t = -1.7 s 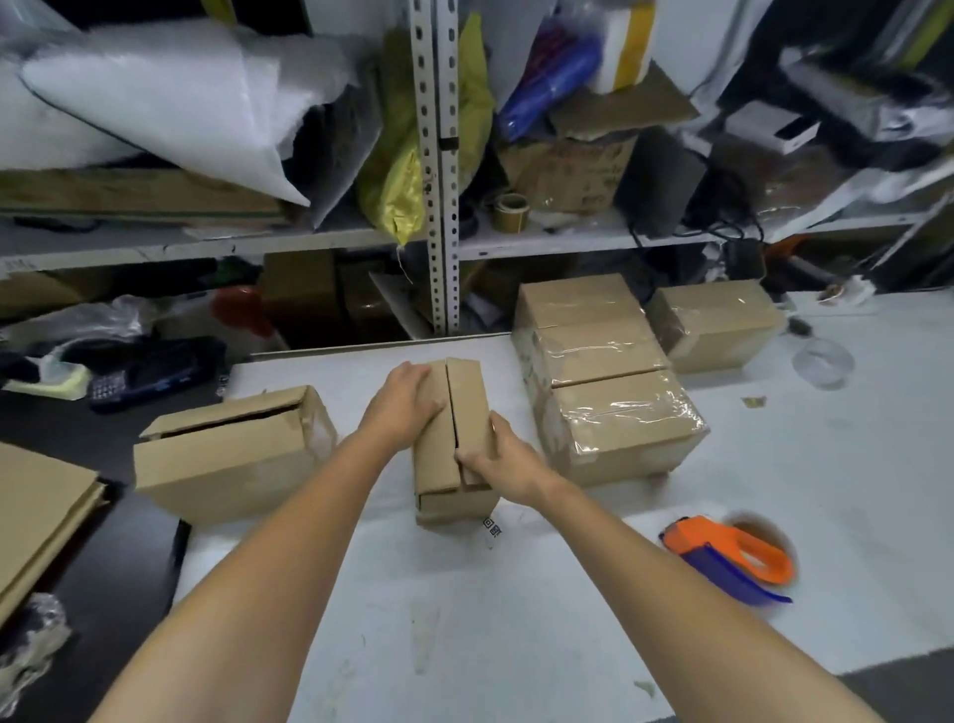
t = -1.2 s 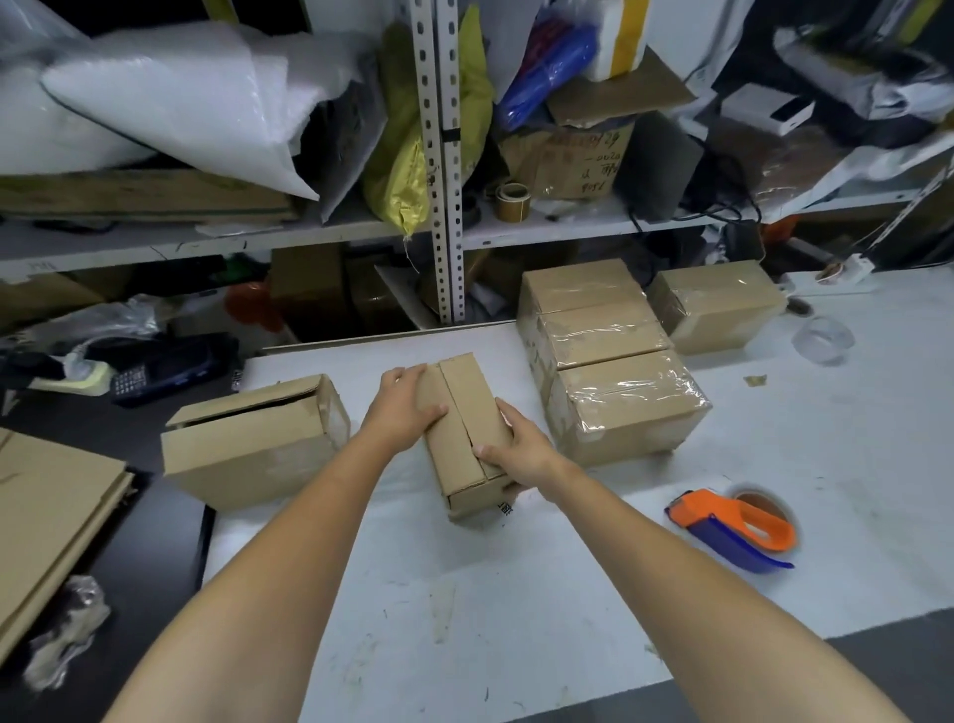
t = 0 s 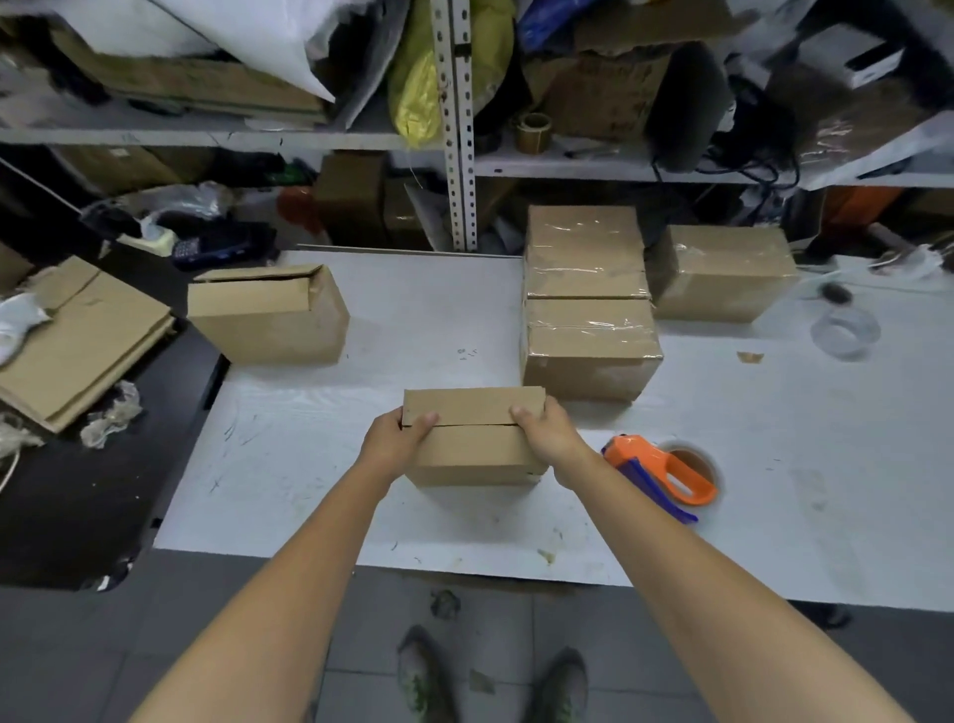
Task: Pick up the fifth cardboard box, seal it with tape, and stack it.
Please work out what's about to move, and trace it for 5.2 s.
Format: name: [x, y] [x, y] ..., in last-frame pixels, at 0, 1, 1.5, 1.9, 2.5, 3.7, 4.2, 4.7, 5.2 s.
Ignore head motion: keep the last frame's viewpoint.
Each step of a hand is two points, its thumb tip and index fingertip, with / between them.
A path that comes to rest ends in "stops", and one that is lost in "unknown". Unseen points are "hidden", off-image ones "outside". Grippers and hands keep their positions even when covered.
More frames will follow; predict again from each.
small cardboard box: [474, 434] [475, 437] [473, 441] [469, 450] [470, 454] [470, 454] [470, 454] [474, 449] [484, 444]
orange and blue tape dispenser: [663, 474] [659, 471] [604, 435] [484, 409] [459, 398] [458, 412] [456, 414] [546, 427] [624, 443]
left hand: [434, 409]/[430, 413] [427, 413]/[429, 410] [428, 414]/[427, 413] [423, 415]/[428, 414] [392, 382]/[411, 392] [396, 425]/[391, 419] [405, 420]/[403, 418] [420, 416]/[410, 403] [454, 418]/[431, 395]
right hand: [517, 403]/[525, 400] [627, 479]/[650, 434] [602, 437]/[600, 394] [446, 405]/[465, 375] [415, 398]/[429, 375] [416, 416]/[439, 390] [413, 417]/[434, 391] [498, 432]/[524, 405] [569, 441]/[597, 420]

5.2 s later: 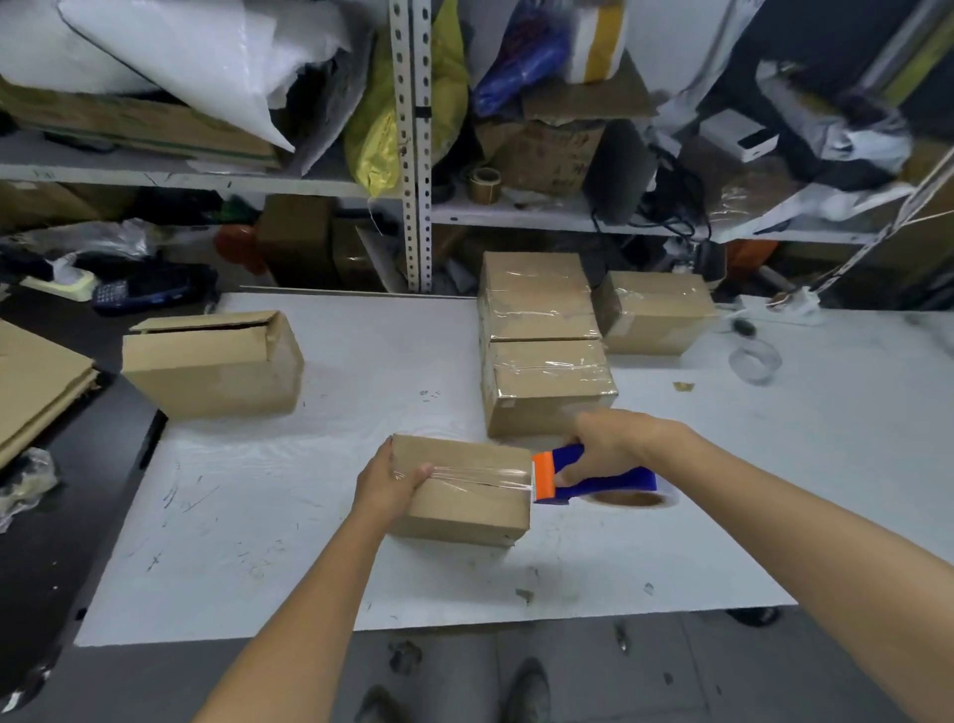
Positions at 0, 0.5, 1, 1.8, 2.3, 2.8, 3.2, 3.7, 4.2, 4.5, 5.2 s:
small cardboard box: [461, 487] [459, 488] [459, 488] [458, 491] [456, 491] [458, 492] [443, 502] [427, 506] [416, 502] [419, 502] [430, 494]
orange and blue tape dispenser: [599, 479] [634, 483] [575, 510] [570, 513] [540, 485] [539, 482] [518, 456] [670, 432] [533, 458] [490, 466] [505, 426]
left hand: [431, 464]/[404, 442] [430, 464]/[416, 446] [430, 462]/[415, 442] [429, 468]/[414, 449] [428, 470]/[408, 454] [454, 463]/[436, 429] [429, 465]/[408, 455] [404, 483]/[385, 467] [401, 491]/[384, 498] [415, 460]/[408, 466] [394, 414]/[389, 398]
right hand: [551, 482]/[572, 458] [597, 482]/[601, 457] [541, 509]/[552, 493] [547, 504]/[563, 495] [504, 478]/[518, 456] [501, 475]/[515, 451] [486, 454]/[494, 419] [626, 435]/[638, 414] [509, 448]/[512, 444] [468, 456]/[469, 447] [477, 419]/[481, 388]

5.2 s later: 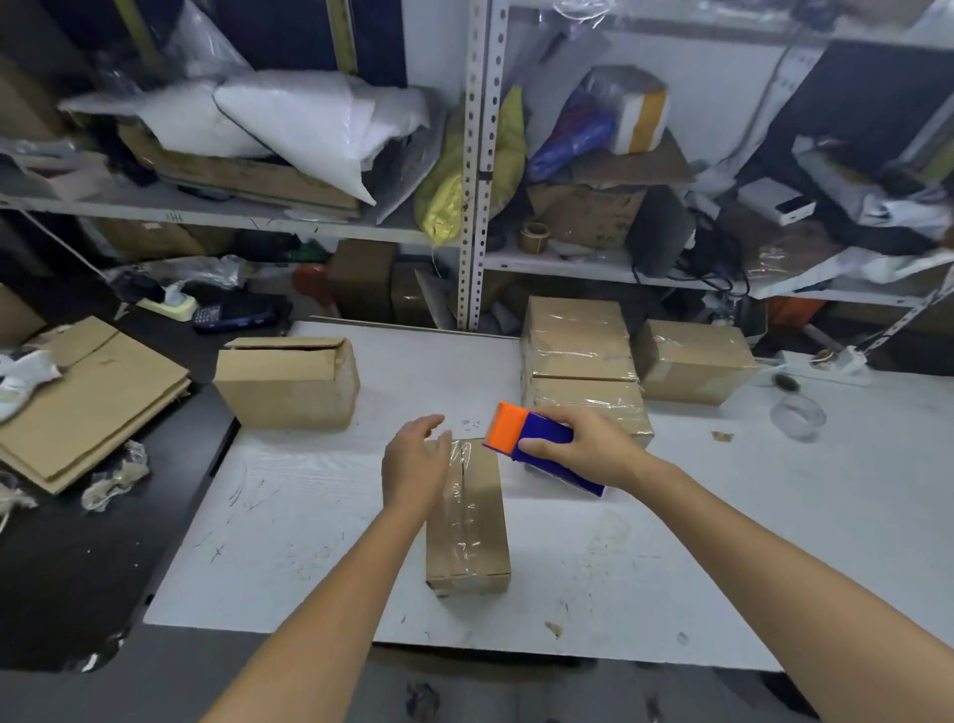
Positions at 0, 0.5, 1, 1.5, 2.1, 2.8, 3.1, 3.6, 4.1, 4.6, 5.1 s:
small cardboard box: [467, 517] [467, 517] [467, 517] [467, 517] [421, 516] [420, 520] [421, 518] [418, 515] [402, 513] [417, 464] [433, 443]
orange and blue tape dispenser: [546, 447] [517, 411] [535, 419] [532, 421] [505, 438] [513, 467] [507, 469] [506, 483] [505, 526] [516, 539] [516, 539]
left hand: [444, 431]/[439, 417] [453, 388]/[463, 393] [406, 432]/[409, 430] [423, 444]/[429, 440] [408, 440]/[415, 448] [415, 445]/[419, 443] [413, 444]/[415, 442] [411, 454]/[411, 440] [381, 462]/[386, 442] [391, 400]/[377, 373] [408, 360]/[399, 339]
right hand: [521, 438]/[524, 413] [492, 414]/[492, 376] [507, 426]/[512, 410] [503, 426]/[513, 409] [473, 437]/[483, 427] [488, 467]/[496, 457] [487, 467]/[498, 458] [501, 482]/[514, 461] [502, 532]/[499, 486] [430, 392]/[437, 365] [451, 364]/[452, 324]

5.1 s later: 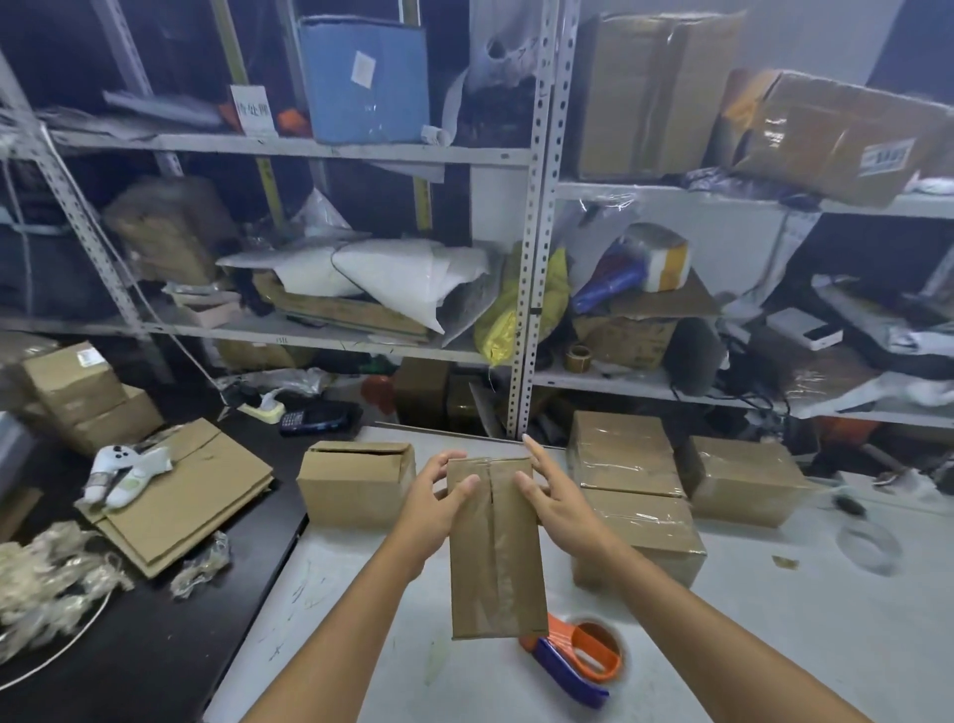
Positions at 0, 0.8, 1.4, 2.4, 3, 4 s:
small cardboard box: [496, 547] [491, 517] [488, 496] [496, 504] [493, 522] [477, 545]
left hand: [477, 470]/[469, 452] [482, 468]/[465, 437] [483, 474]/[462, 451] [494, 471]/[471, 449] [483, 461]/[466, 447] [474, 499]/[472, 476]
right hand: [513, 475]/[513, 440] [501, 464]/[507, 444] [504, 467]/[513, 439] [512, 478]/[539, 449] [508, 490]/[535, 457] [507, 487]/[508, 463]

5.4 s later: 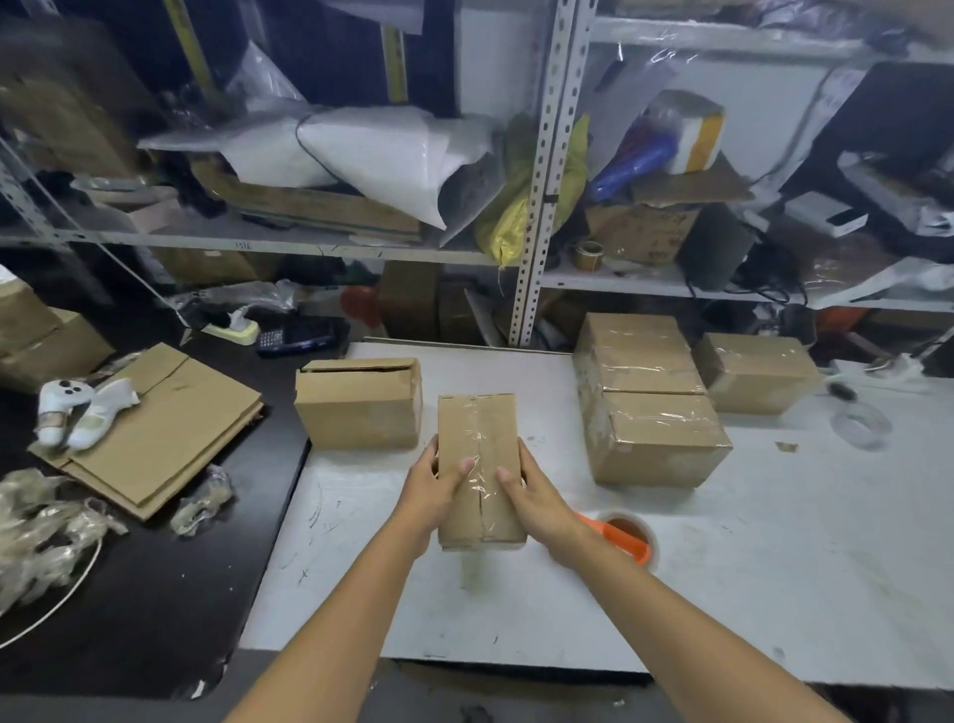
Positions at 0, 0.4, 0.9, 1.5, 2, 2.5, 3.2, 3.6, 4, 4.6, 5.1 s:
small cardboard box: [480, 470] [478, 519] [479, 519] [478, 521] [482, 527] [482, 527] [482, 527] [454, 523] [458, 523] [460, 525] [450, 494]
orange and blue tape dispenser: [617, 543] [617, 543] [587, 543] [577, 502] [560, 435] [594, 433] [561, 447] [556, 462] [581, 474] [542, 479] [551, 505]
left hand: [474, 458]/[465, 434] [472, 506]/[469, 483] [472, 502]/[468, 482] [470, 482]/[459, 451] [511, 417]/[505, 422] [421, 434]/[422, 441] [440, 452]/[412, 459] [454, 453]/[457, 454] [456, 452]/[456, 455] [453, 459]/[448, 459] [429, 431]/[438, 440]
right hand: [494, 470]/[497, 441] [494, 506]/[498, 484] [577, 531]/[596, 513] [580, 521]/[574, 466] [539, 456]/[527, 408] [566, 449]/[562, 416] [532, 454]/[539, 437] [529, 466]/[535, 450] [555, 481]/[558, 462] [526, 483]/[549, 476] [544, 480]/[552, 450]

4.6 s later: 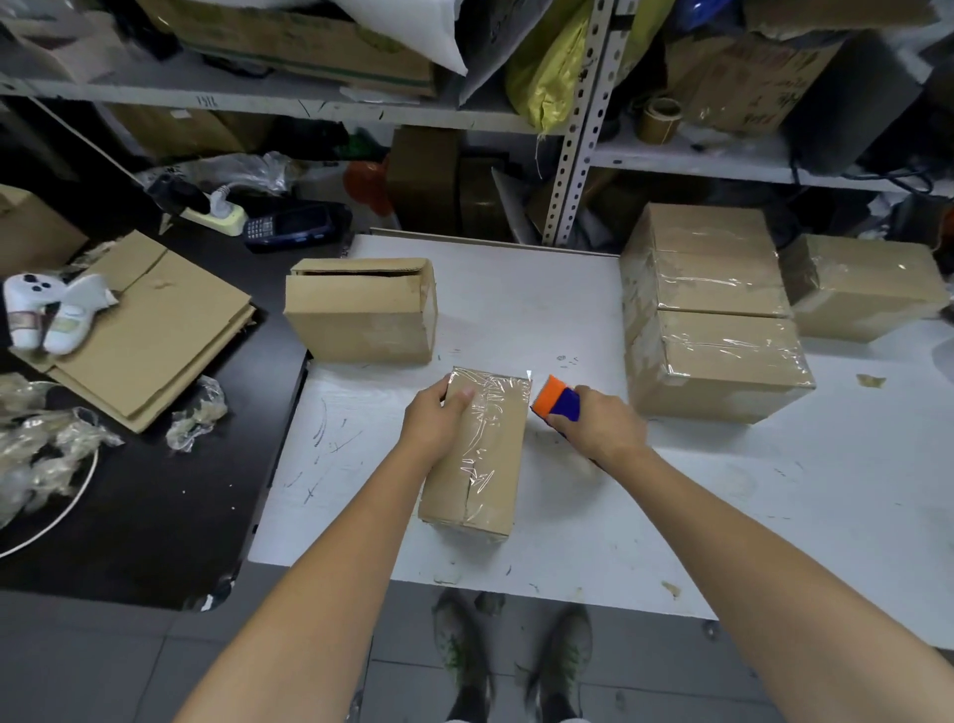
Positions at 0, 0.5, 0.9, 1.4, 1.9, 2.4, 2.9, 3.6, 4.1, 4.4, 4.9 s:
small cardboard box: [475, 452] [463, 425] [493, 359] [517, 321] [520, 306] [542, 303] [535, 307] [574, 324] [537, 366] [562, 327] [598, 280]
orange and blue tape dispenser: [572, 410] [582, 443] [598, 452] stops
left hand: [468, 385]/[463, 382] [438, 357]/[449, 366] [463, 278]/[444, 253] [522, 236]/[456, 206] [504, 247]/[470, 224] [510, 209]/[527, 223] [521, 247]/[494, 228] [606, 272]/[564, 237] [577, 292]/[556, 245] [526, 292]/[484, 243] [544, 254]/[524, 235]
right hand: [554, 413]/[580, 405] [575, 414]/[588, 377] [507, 253]/[533, 218] [550, 236]/[583, 183] [550, 242]/[581, 196] [596, 229]/[598, 205] [580, 236]/[589, 213] [629, 264]/[622, 247] [586, 283]/[579, 241] [638, 271]/[618, 256] [695, 253]/[720, 218]

